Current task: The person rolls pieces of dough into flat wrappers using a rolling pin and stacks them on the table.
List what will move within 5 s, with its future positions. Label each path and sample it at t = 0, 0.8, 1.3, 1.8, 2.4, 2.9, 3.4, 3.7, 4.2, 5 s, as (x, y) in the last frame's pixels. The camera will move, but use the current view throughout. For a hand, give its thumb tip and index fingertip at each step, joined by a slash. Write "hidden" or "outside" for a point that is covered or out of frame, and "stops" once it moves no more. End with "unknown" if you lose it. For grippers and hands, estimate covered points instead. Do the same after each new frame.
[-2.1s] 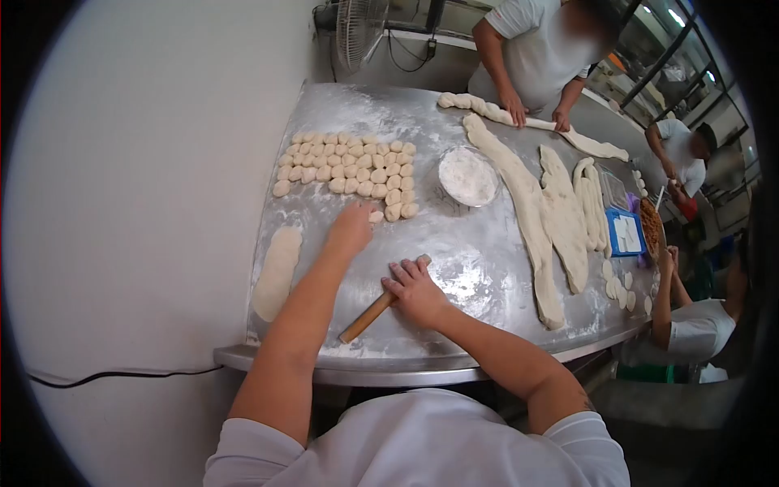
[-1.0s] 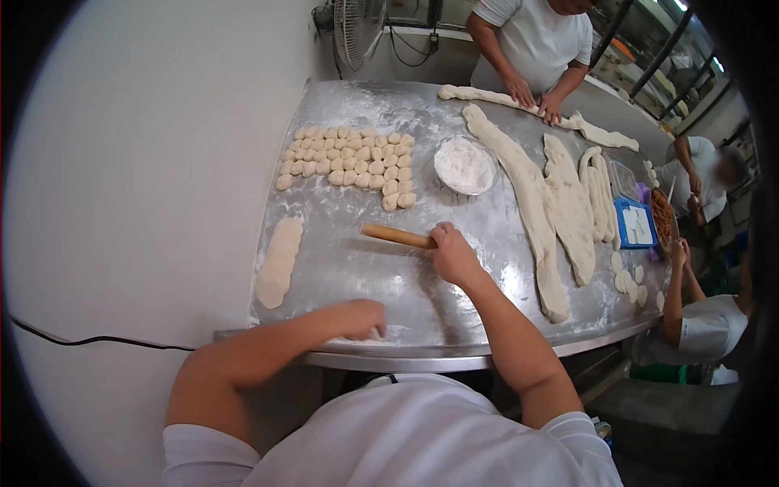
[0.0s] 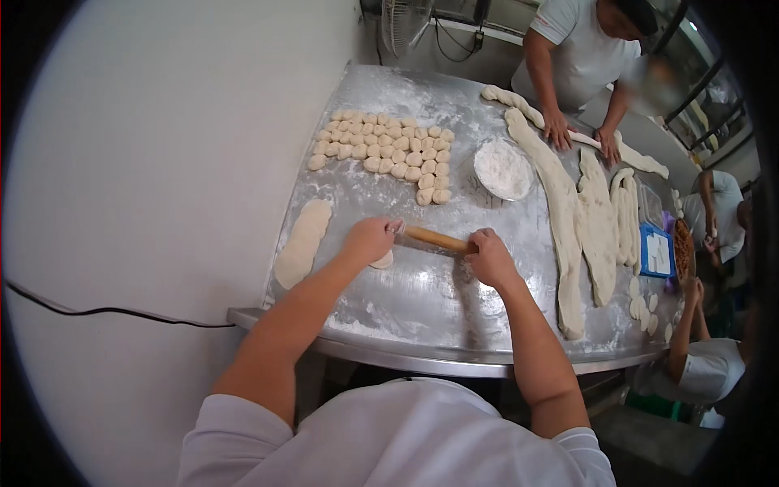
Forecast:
wooden rolling pin: (438, 240) (428, 278) (428, 278) (428, 278) (428, 278) (428, 278) (428, 278) (430, 281) (425, 272) (404, 250)
small dough piece: (381, 258) (379, 263) (378, 263) (377, 262) (353, 235) (340, 226) (342, 225) (379, 236) (383, 281) (371, 276)
left hand: (393, 230)/(386, 231) (385, 265)/(379, 257) (385, 263)/(379, 256) (384, 260)/(379, 258) (348, 232)/(348, 232) (337, 226)/(337, 232) (344, 222)/(342, 217) (382, 233)/(381, 228) (381, 282)/(373, 281) (374, 264)/(361, 265)
right hand: (470, 260)/(469, 248) (494, 172)/(501, 166) (492, 156)/(489, 155) (423, 74)/(418, 73) (371, 178)/(374, 177) (411, 237)/(408, 210) (369, 257)/(359, 227) (417, 303)/(412, 270) (397, 268)/(400, 237) (366, 218)/(377, 186)

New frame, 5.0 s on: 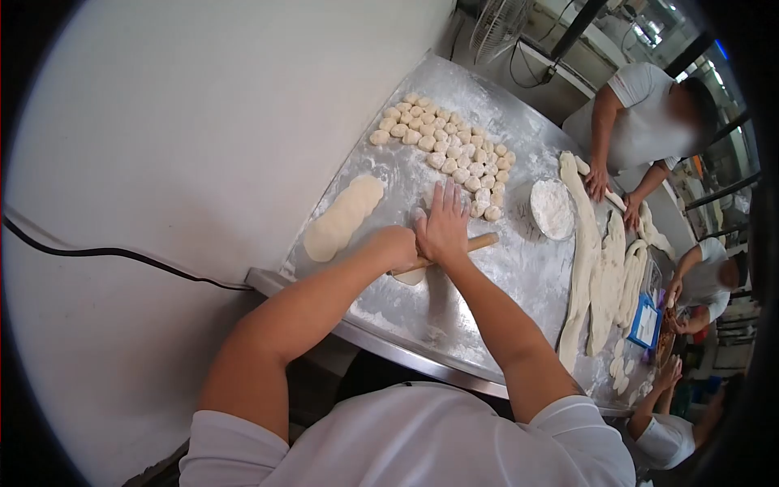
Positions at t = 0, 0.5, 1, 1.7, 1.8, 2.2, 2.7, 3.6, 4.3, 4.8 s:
wooden rolling pin: (444, 254) (442, 254) (442, 262) (438, 250) (444, 269) (435, 246) (429, 248) (443, 289) (445, 291) (428, 273)
small dough piece: (410, 272) (409, 269) (406, 267) (406, 262) (408, 260) (403, 259) (400, 259) (408, 253) (401, 259) (399, 258)
left hand: (418, 261)/(403, 258) (414, 256)/(404, 250) (410, 259)/(403, 258) (416, 253)/(405, 246) (414, 248)/(404, 244) (417, 254)/(406, 246) (402, 249)/(393, 245) (407, 248)/(400, 240) (401, 256)/(388, 256) (401, 247)/(390, 247)
right hand: (421, 212)/(441, 184) (418, 215)/(434, 185) (422, 231)/(433, 207) (420, 215)/(434, 186) (432, 255)/(442, 225) (417, 214)/(430, 185) (411, 208)/(426, 179) (445, 293)/(446, 271) (449, 295)/(455, 269) (428, 257)/(441, 231)

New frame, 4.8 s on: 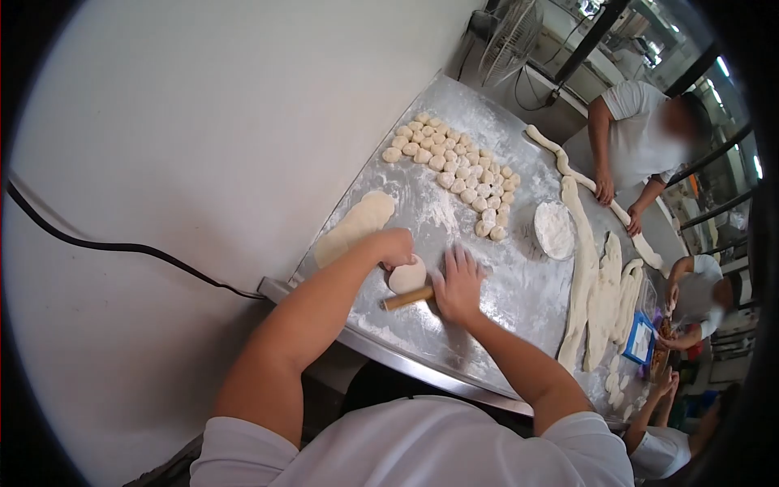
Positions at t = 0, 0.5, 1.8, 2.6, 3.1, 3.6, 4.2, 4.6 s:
wooden rolling pin: (435, 290) (427, 268) (456, 307) (458, 306) (458, 306) (458, 306) (456, 307) (450, 296)
small dough piece: (407, 274) (400, 271) (343, 236) (340, 242) stops
small dough piece: (482, 229) (482, 229) (482, 229) (475, 225) (438, 207) (433, 230) (434, 242) (420, 287)
left hand: (410, 264)/(399, 263) (389, 265)/(379, 264) (357, 227)/(358, 221) (465, 235)/(471, 227) (433, 216)/(439, 205) (445, 232)/(428, 233) (435, 235)/(425, 227) (427, 284)/(415, 277)
right hand: (436, 274)/(449, 249) (421, 234)/(439, 208) (459, 316)/(463, 289) (459, 315)/(463, 288) (459, 315)/(464, 289) (459, 316)/(464, 289) (458, 317)/(463, 291) (442, 287)/(459, 258)

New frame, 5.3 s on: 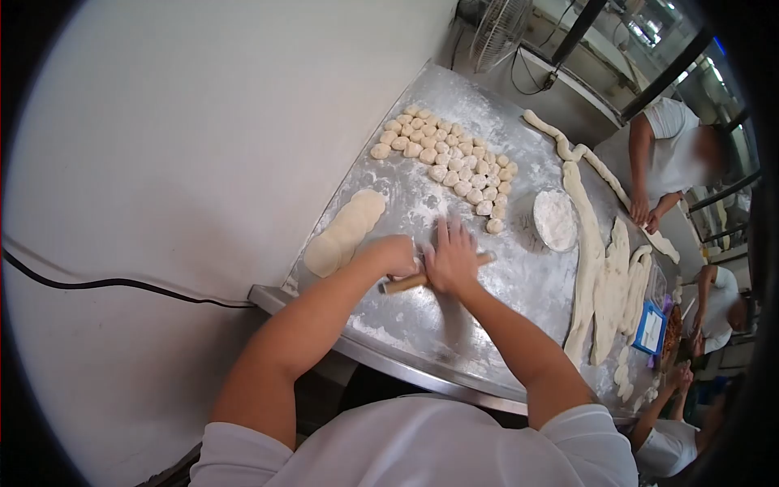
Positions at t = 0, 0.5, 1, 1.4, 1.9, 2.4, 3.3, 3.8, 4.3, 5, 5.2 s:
wooden rolling pin: (437, 275) (440, 287) (440, 298) (433, 286) (424, 253) (423, 255) (426, 279) (431, 287) (437, 297) (444, 296) (446, 296)
small dough piece: (407, 274) (408, 275) (405, 273) (406, 267) (401, 263) (393, 267) (389, 268) (396, 262) (388, 256) (341, 235) (337, 240)
left hand: (412, 265)/(395, 262) (404, 276)/(392, 276) (400, 271)/(387, 273) (412, 256)/(398, 254) (395, 250)/(382, 247) (392, 255)/(381, 254) (393, 268)/(378, 265) (393, 261)/(381, 263) (383, 252)/(374, 249) (373, 234)/(373, 228) (465, 242)/(466, 232)
right hand: (428, 246)/(444, 218) (435, 276)/(445, 247) (438, 297)/(445, 269) (428, 273)/(439, 246) (412, 211)/(431, 185) (406, 217)/(422, 188) (420, 265)/(429, 235) (427, 284)/(434, 255) (438, 305)/(440, 279) (443, 307)/(447, 280) (444, 307)/(448, 279)

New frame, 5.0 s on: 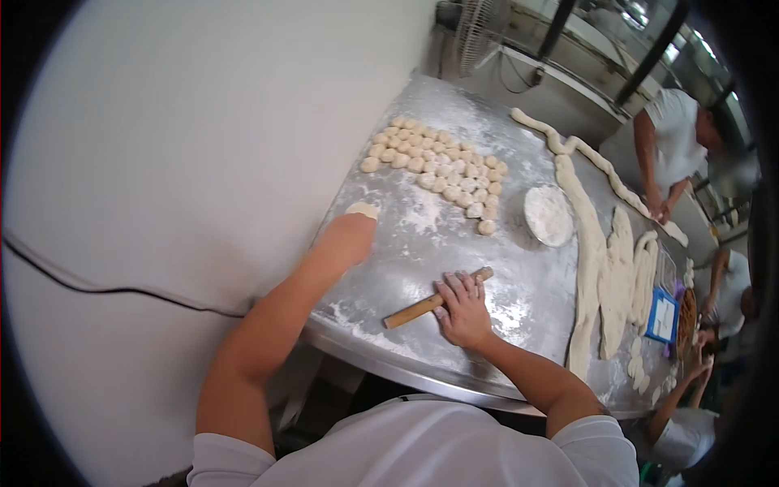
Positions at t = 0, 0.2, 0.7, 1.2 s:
small dough piece: (486, 226) (486, 226) (481, 227) (405, 196)
left hand: (365, 244)/(365, 239) (456, 245)/(457, 236) (476, 237)/(484, 230) (401, 203)/(408, 190)

